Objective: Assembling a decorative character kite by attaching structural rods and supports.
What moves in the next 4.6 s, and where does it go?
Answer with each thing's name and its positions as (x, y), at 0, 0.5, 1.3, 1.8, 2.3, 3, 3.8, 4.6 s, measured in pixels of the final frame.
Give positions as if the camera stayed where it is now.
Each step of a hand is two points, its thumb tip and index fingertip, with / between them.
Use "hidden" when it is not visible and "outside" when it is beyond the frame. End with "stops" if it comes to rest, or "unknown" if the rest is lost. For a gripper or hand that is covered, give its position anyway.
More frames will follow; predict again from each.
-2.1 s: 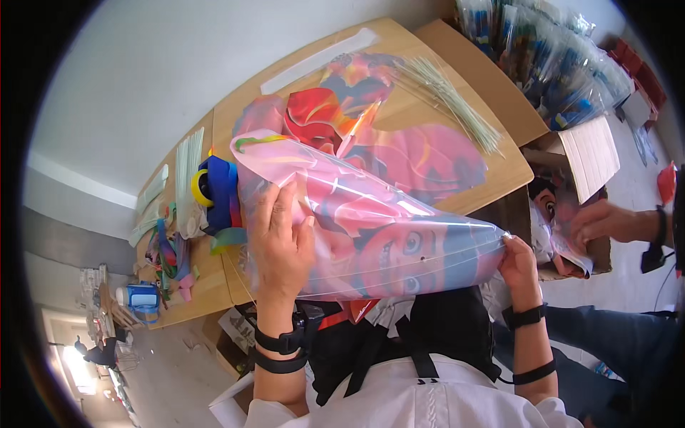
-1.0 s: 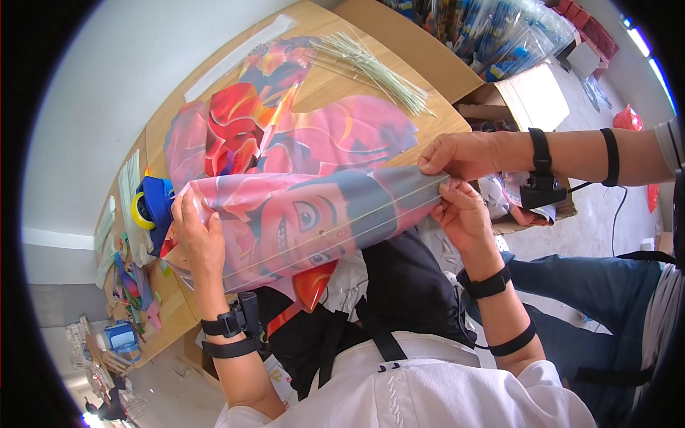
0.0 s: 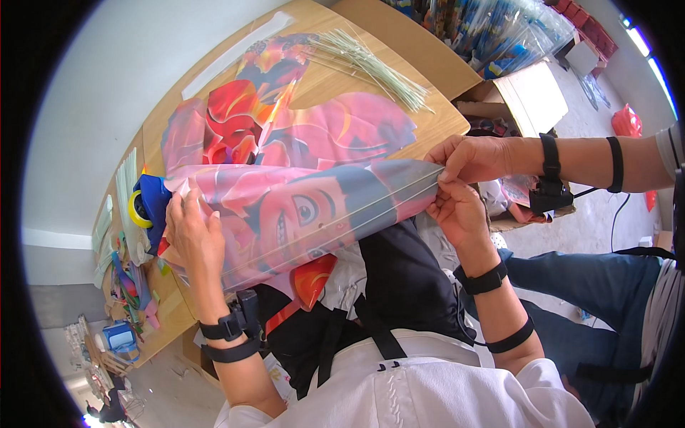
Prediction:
red cartoon character kite: (291, 216) (301, 215) (274, 242) (249, 230) (244, 230) (268, 225) (297, 205) (283, 199)
left hand: (210, 217)/(191, 190) (300, 231)/(294, 199) (402, 247)/(404, 213) (349, 204)/(352, 190) (346, 177)/(348, 166) (383, 222)/(386, 188) (248, 213)/(233, 198) (210, 175)/(209, 175)
right hand: (442, 177)/(436, 177) (444, 188)/(441, 187) (422, 217)/(412, 215) (403, 198)/(400, 174) (392, 177)/(387, 175) (447, 141)/(440, 139) (460, 162)/(453, 161) (450, 152)/(450, 153)

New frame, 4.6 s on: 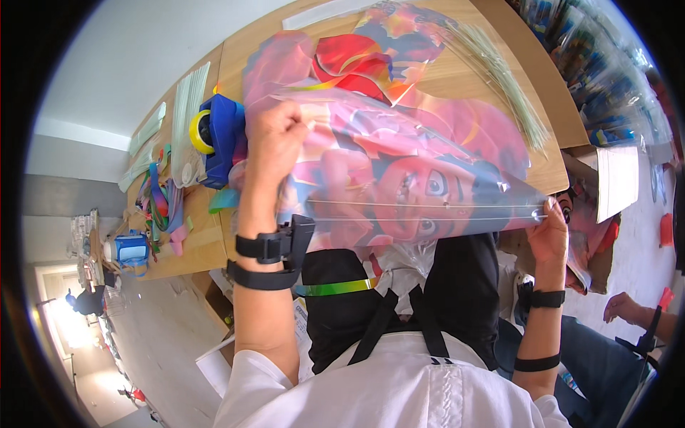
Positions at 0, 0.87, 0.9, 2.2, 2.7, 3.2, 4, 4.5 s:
red cartoon character kite: (385, 182) (370, 162) (368, 162) (373, 165) (374, 166) (380, 169) (384, 175) (382, 175)
left hand: (309, 123)/(308, 124) (338, 179)/(326, 158) (352, 192)/(340, 165) (297, 173)/(288, 144) (296, 180)/(293, 167) (277, 187)/(285, 159) (280, 187)/(284, 171) (283, 171)/(281, 152)
right hand: (546, 201)/(546, 203) (514, 172)/(516, 178) (514, 172)/(517, 177) (537, 174)/(534, 177) (537, 205)/(520, 180) (518, 246)/(508, 209) (527, 198)/(523, 198) (503, 200)/(509, 195)

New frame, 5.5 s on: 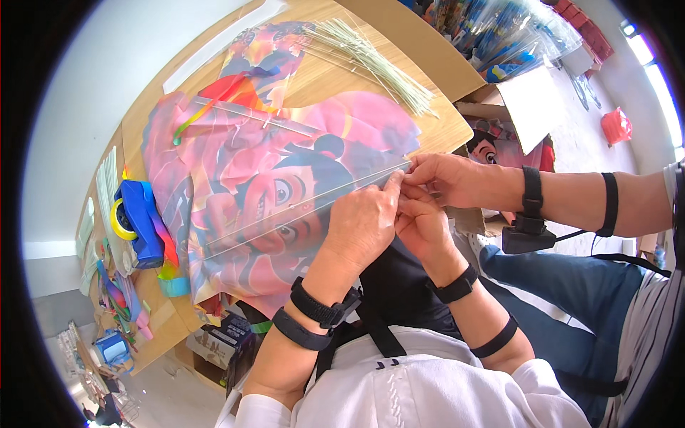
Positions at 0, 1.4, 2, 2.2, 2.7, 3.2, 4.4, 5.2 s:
red cartoon character kite: (268, 203) (259, 209) (261, 210) (259, 212) (263, 211) (254, 201) (264, 225) (270, 222)
left hand: (382, 205)/(396, 173) (378, 199)/(390, 165) (376, 193)/(375, 183) (375, 191)/(372, 181) (366, 170)/(366, 165) (357, 151)/(354, 149) (307, 295)/(288, 265) (308, 302)/(298, 272)
right hand: (396, 197)/(389, 181) (389, 201)/(379, 195) (388, 234)/(389, 207) (404, 215)/(422, 177) (434, 135)/(435, 136) (406, 120)/(397, 119) (350, 218)/(349, 213) (367, 206)/(375, 168)

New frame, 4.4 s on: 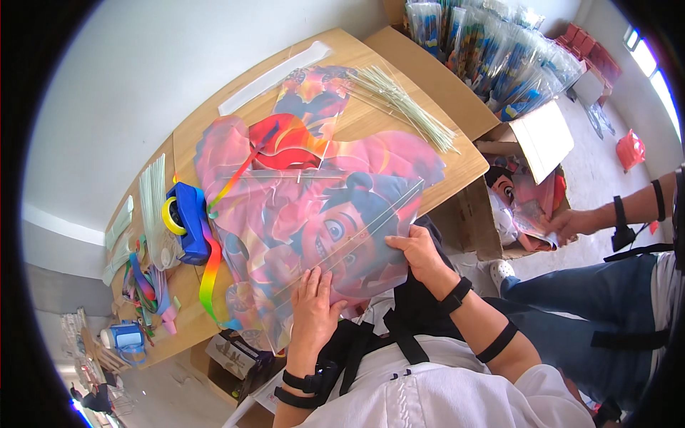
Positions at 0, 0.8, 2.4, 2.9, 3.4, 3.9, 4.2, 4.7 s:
left hand: (342, 304)/(328, 274) (341, 311)/(336, 282) (333, 293)/(326, 277) (333, 294)/(327, 277) (334, 285)/(325, 262) (339, 273)/(335, 264) (338, 287)/(334, 272) (334, 284)/(327, 259)
right hand: (385, 237)/(384, 233) (400, 228)/(407, 196) (400, 243)/(398, 226) (391, 258)/(386, 245) (381, 287)/(370, 271) (368, 296)/(367, 284) (366, 301)/(367, 290) (367, 306)/(369, 294)

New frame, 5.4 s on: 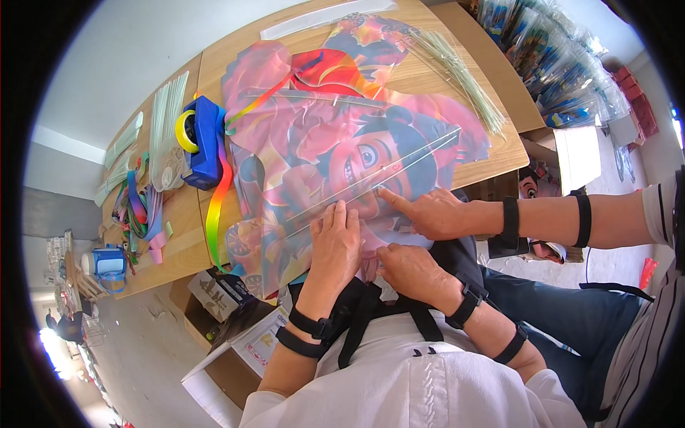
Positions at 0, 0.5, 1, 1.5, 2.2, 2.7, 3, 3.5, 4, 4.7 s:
red cartoon character kite: (338, 173) (339, 174) (338, 174) (339, 167) (340, 173) (340, 173) (339, 184) (306, 131) (314, 141) (325, 154)
right hand: (384, 271)/(386, 262) (385, 272)/(386, 263) (386, 277)/(390, 276) (424, 246)/(431, 236) (413, 242)/(416, 231) (414, 243)/(412, 232) (406, 245)/(398, 233) (421, 200)/(421, 165) (311, 321)/(279, 281) (415, 142)/(427, 103)

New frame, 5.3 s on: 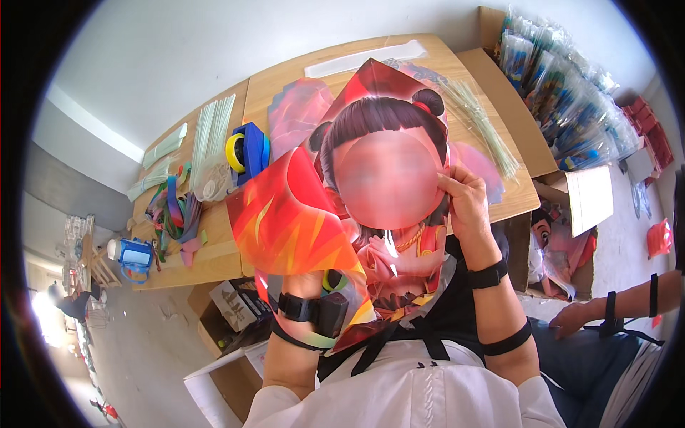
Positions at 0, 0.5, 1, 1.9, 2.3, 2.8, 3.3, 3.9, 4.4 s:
red cartoon character kite: (364, 209) (370, 220) (380, 235) (378, 232) (379, 227) (354, 202) (367, 211) (382, 225) (367, 223)
left hand: (270, 225)/(292, 199) (289, 215)/(313, 192) (319, 212)/(344, 192) (318, 212)/(344, 192) (317, 214)/(345, 193) (284, 212)/(312, 183) (408, 237)/(416, 213) (391, 223)/(389, 203) (331, 168)/(331, 166)
right hand: (435, 173)/(434, 175) (440, 188)/(439, 186) (417, 231)/(423, 203) (395, 260)/(402, 236) (393, 264)/(401, 241) (384, 256)/(389, 227) (385, 283)/(377, 286) (435, 254)/(434, 261) (437, 261)/(433, 261)

